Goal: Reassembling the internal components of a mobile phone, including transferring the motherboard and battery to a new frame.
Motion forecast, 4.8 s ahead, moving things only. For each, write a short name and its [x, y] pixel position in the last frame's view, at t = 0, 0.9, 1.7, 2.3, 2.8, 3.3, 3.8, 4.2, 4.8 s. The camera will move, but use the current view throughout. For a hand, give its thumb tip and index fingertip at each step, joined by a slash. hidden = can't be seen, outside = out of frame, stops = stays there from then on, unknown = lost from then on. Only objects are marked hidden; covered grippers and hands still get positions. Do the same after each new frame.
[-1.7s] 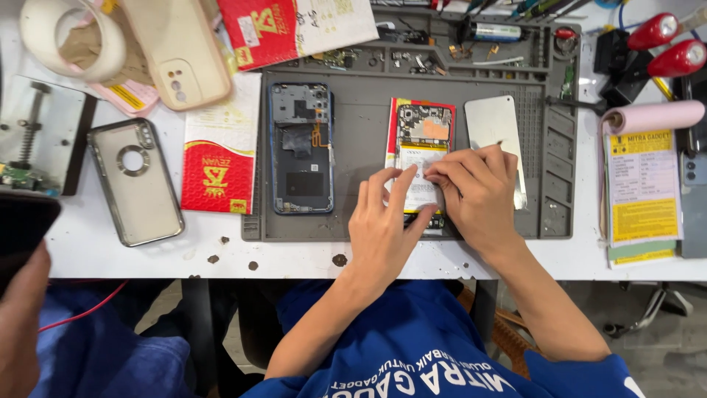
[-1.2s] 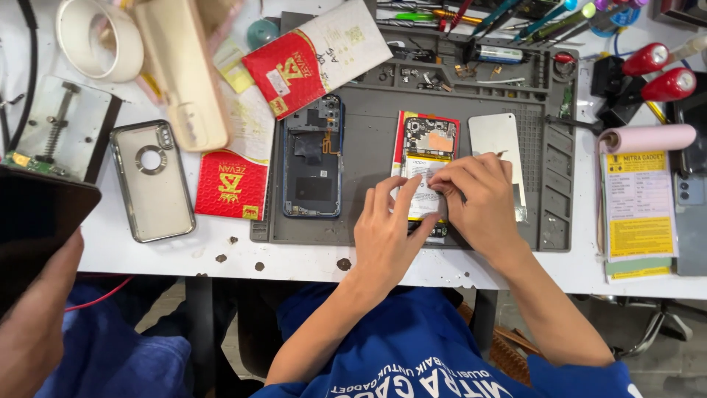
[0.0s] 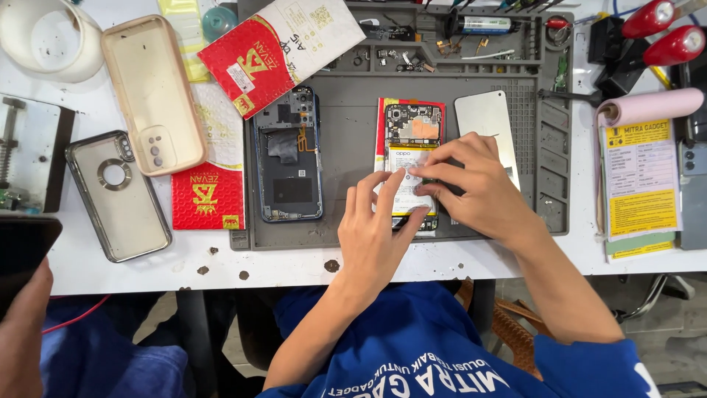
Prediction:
left hand: [421, 204]/[399, 173] [424, 197]/[410, 180] [431, 206]/[445, 199] [430, 208]/[443, 198] [429, 210]/[444, 199] [428, 209]/[442, 199] [425, 207]/[441, 196] [423, 207]/[442, 196] [433, 197]/[428, 182]
right hand: [417, 187]/[418, 175] [438, 190]/[424, 170] [460, 166]/[450, 185] [435, 167]/[442, 179] [428, 166]/[440, 173] [422, 159]/[436, 168] [442, 150]/[437, 157] [507, 118]/[508, 125] [662, 190]/[660, 181]

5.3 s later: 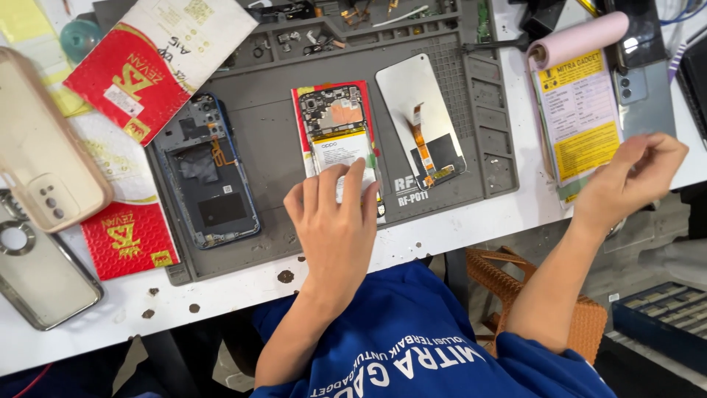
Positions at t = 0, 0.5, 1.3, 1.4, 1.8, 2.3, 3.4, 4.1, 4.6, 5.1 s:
phone frame with motherboard: [339, 151] [339, 151] [339, 151] [339, 151] [333, 157] [335, 160] [318, 156] [323, 167] [320, 166] [316, 166]
white battery with yellow edges: [342, 158] [342, 158] [342, 158] [342, 158] [342, 158] [339, 175] [335, 159] [336, 164] [328, 165] [330, 176]
red and white flat package: [304, 144] [304, 144] [304, 144] [304, 144] [304, 144] [304, 144] [304, 185] [331, 199] stops
left hand: [371, 176]/[361, 164] [367, 163]/[360, 172] [361, 165]/[352, 176] [360, 166]/[353, 177] [359, 173]/[353, 178] [327, 169]/[307, 151] [367, 238]/[346, 199] [318, 217]/[296, 144] stops
right hand: [649, 138]/[635, 149] [662, 211]/[678, 174] [687, 240]/[665, 225] [659, 223]/[653, 197] [371, 181]/[378, 156] [352, 207]/[386, 147] [370, 192]/[314, 104] [328, 139]/[340, 141] [329, 131]/[342, 141] [336, 200]/[328, 140]

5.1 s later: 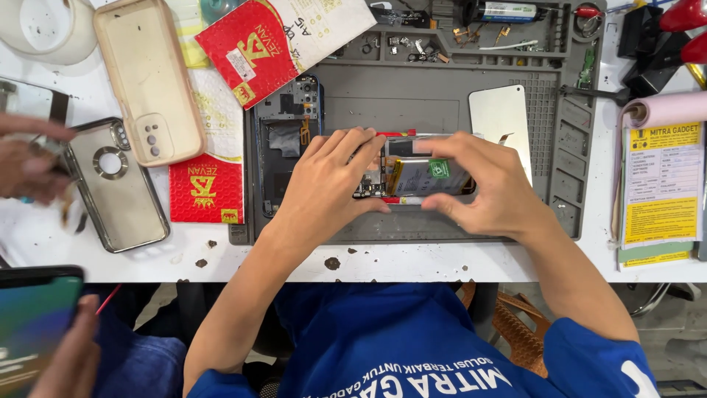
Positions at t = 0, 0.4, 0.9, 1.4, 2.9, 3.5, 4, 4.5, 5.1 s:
white battery with yellow edges: [428, 177] [426, 201] [556, 177] [538, 189] [511, 187] [466, 100] [439, 74] [463, 77] [461, 57]
red and white ZEVAN package with handwriting: [285, 39] [285, 39] [285, 39] [285, 39] [285, 39] [285, 39] [285, 39] [294, 32] [318, 5]
left hand: [381, 211]/[383, 142] [380, 212]/[383, 144] [388, 215]/[389, 142] [351, 191]/[340, 174] [139, 237]/[139, 243] [346, 220]/[351, 225] [357, 216]/[360, 220] [312, 86]/outside [320, 62]/outside
right hand: [415, 202]/[424, 143] [422, 212]/[425, 206] [543, 176]/[590, 159] [550, 195]/[569, 150] [527, 195]/[541, 187] [473, 82]/[471, 52] [437, 44]/[433, 40] [467, 46]/[465, 31] [479, 30]/[487, 27]

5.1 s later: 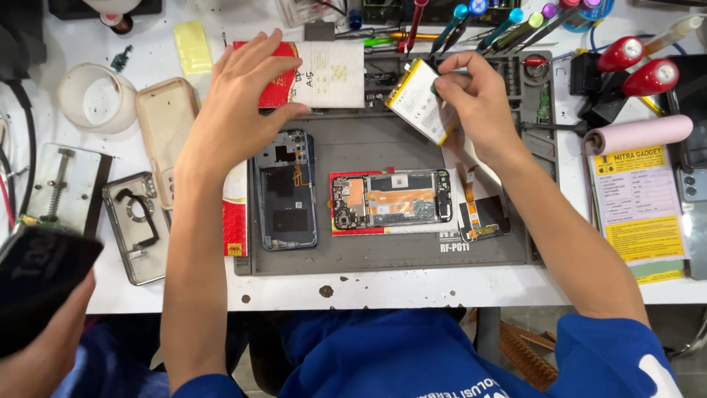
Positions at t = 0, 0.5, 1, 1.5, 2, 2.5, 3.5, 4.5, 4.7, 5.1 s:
white battery with yellow edges: [426, 102] [428, 119] [393, 146] stops
red and white ZEVAN package with handwriting: [298, 74] [276, 108] stops
left hand: [306, 114]/[301, 67] [293, 117]/[291, 125] [369, 208]/[348, 178] [367, 243]/[372, 173] [367, 241]/[378, 167] [369, 243]/[374, 171] [364, 245]/[364, 187] [365, 242]/[377, 193] [363, 242]/[371, 178] [366, 242]/[372, 194]
right hand: [438, 80]/[444, 77] [424, 100]/[426, 89] [382, 139]/[381, 118] [399, 232]/[399, 208] [374, 222]/[380, 219] [378, 211]/[393, 214] [398, 175]/[400, 184] [398, 204]/[400, 161] [409, 221]/[401, 182] [410, 201]/[411, 200]

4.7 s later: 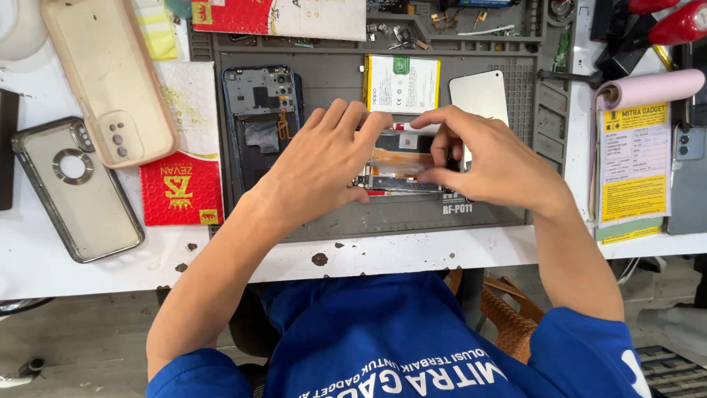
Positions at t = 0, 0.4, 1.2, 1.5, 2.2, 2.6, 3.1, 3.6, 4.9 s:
phone frame with motherboard: [405, 161] [400, 162] [403, 164] [392, 162] [393, 162] [382, 162] [396, 162] [394, 162] [401, 79]
left hand: [363, 202]/[379, 129] [365, 202]/[376, 147] [385, 139]/[375, 122] [377, 171]/[372, 117] [350, 198]/[380, 104] [351, 203]/[379, 107] [350, 196]/[370, 136] [350, 196]/[362, 149] [354, 118]/[345, 73]
right hand: [421, 180]/[412, 134] [422, 157]/[422, 155] [430, 143]/[436, 93] [421, 146]/[412, 137] [373, 160]/[365, 164] [399, 168]/[389, 167] [414, 198]/[418, 169] [419, 197]/[415, 160] [426, 123]/[435, 26]

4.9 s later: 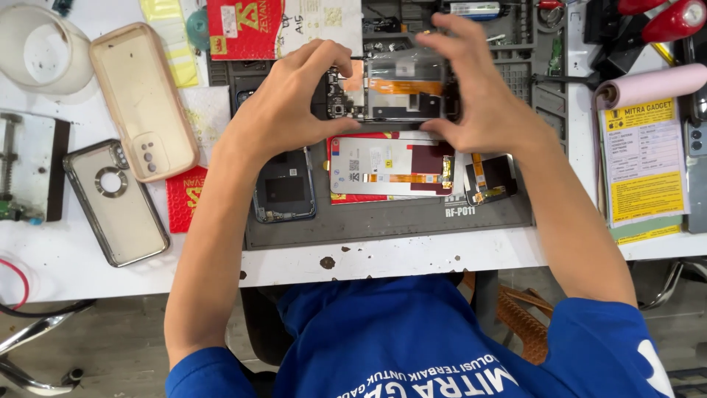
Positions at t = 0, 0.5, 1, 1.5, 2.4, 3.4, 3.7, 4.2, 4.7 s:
phone frame with motherboard: [392, 88] [392, 88] [388, 91] [388, 96] [384, 128] [418, 118] [381, 103] [298, 64] [345, 84]
silver-backed display with camera hole: [486, 164] [486, 164] [482, 133] [481, 139] [485, 136] [469, 122] [443, 137] [512, 71] [488, 77]
left hand: [351, 126]/[339, 85] [363, 135]/[359, 92] [350, 130]/[349, 62] [336, 113]/[344, 65] [316, 127]/[348, 96] [409, 133]/[371, 41] [387, 117]/[392, 45] [286, 59]/[304, 11] [347, 106]/[346, 40]
right hand: [422, 128]/[420, 39] [483, 115]/[480, 79] [485, 136]/[504, 105] [481, 129]/[497, 106] [452, 107]/[492, 80] [427, 101]/[446, 116] [412, 82]/[410, 113] [583, 15]/[489, 10] [476, 108]/[441, 36]

